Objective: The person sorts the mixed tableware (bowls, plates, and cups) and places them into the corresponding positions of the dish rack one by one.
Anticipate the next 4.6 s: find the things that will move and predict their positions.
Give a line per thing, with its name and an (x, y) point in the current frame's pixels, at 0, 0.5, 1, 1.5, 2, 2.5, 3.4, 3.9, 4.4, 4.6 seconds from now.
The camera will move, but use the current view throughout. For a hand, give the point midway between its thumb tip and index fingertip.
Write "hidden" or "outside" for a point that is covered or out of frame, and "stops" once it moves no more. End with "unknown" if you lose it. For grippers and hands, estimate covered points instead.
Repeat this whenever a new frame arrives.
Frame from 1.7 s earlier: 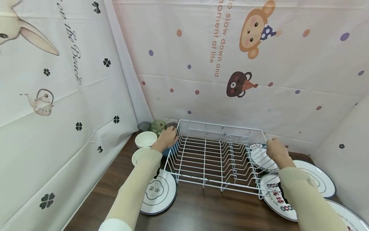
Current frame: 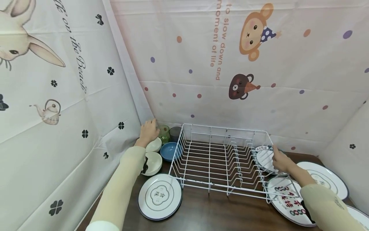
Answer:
small gray glass tumbler: hidden (150, 131) (150, 130) (148, 128) (148, 122) (170, 127) (199, 140) (207, 140) (213, 144) (213, 146)
left hand: (157, 125) (147, 130) (148, 130) (146, 127) (145, 116) (167, 122) (196, 136) (207, 138) (213, 144) (214, 146)

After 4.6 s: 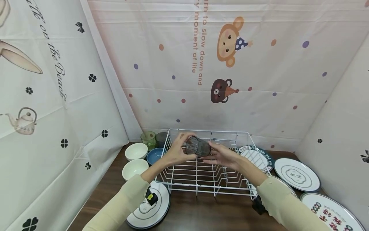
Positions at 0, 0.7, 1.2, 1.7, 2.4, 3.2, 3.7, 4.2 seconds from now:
small gray glass tumbler: (198, 147) (201, 144) (205, 133) (205, 136) (204, 140) stops
left hand: (198, 146) (194, 140) (173, 155) stops
right hand: (208, 144) (212, 142) (214, 129) (205, 133) (205, 138) (205, 139) (211, 135) (251, 142)

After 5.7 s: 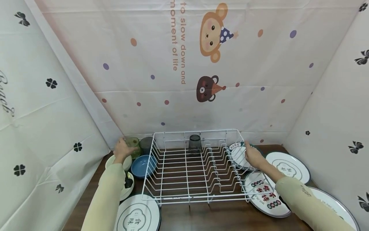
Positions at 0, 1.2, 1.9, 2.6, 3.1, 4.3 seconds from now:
green glass cup: (133, 146) (133, 132) (177, 144) (190, 149) (188, 145) (179, 140)
left hand: (129, 145) (131, 127) (171, 138) (183, 144) (172, 147) (156, 177)
right hand: (248, 147) (249, 146) (224, 136) (201, 145) (201, 139) (176, 135)

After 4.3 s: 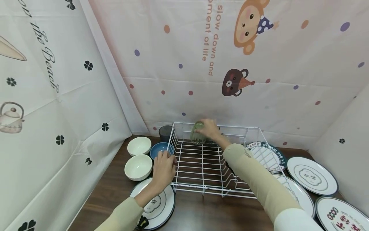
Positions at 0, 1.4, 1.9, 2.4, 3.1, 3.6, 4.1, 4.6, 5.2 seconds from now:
large dark gray glass tumbler: (165, 133) (165, 133) (165, 133) (165, 133) (165, 133) (168, 133) (167, 132) (158, 124) (174, 127)
left hand: (175, 165) (176, 166) (176, 167) (176, 164) (163, 137) (163, 134) (164, 132) (157, 121) (173, 123)
right hand: (197, 127) (196, 133) (205, 127) (257, 136) (270, 158) (268, 158) (268, 159) (270, 158) (268, 153)

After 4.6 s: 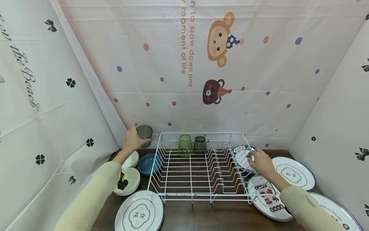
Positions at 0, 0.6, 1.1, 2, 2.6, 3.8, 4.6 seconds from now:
large dark gray glass tumbler: (144, 135) (158, 136) (183, 146) (194, 154) (195, 147) (171, 152) (170, 150)
left hand: (143, 132) (157, 133) (182, 142) (194, 152) (165, 160) (154, 167) (154, 167)
right hand: (252, 159) (249, 155) (203, 152) (199, 154) (206, 143) (168, 147) (167, 145)

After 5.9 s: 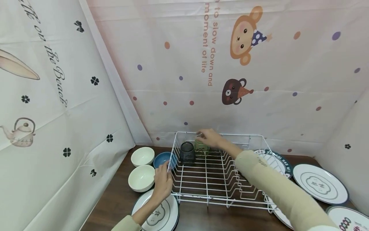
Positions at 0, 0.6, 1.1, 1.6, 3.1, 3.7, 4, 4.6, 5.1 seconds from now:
small white bowl: (142, 157) (142, 157) (142, 157) (142, 157) (145, 156) (142, 152) (137, 140) (168, 138) (202, 144)
left hand: (170, 168) (169, 167) (171, 166) (164, 158) (150, 155) (146, 149) (143, 139) (175, 138) (207, 142)
right hand: (198, 138) (267, 155) (276, 161) (279, 161) (278, 163) (277, 161) (278, 161) (266, 148) (227, 144)

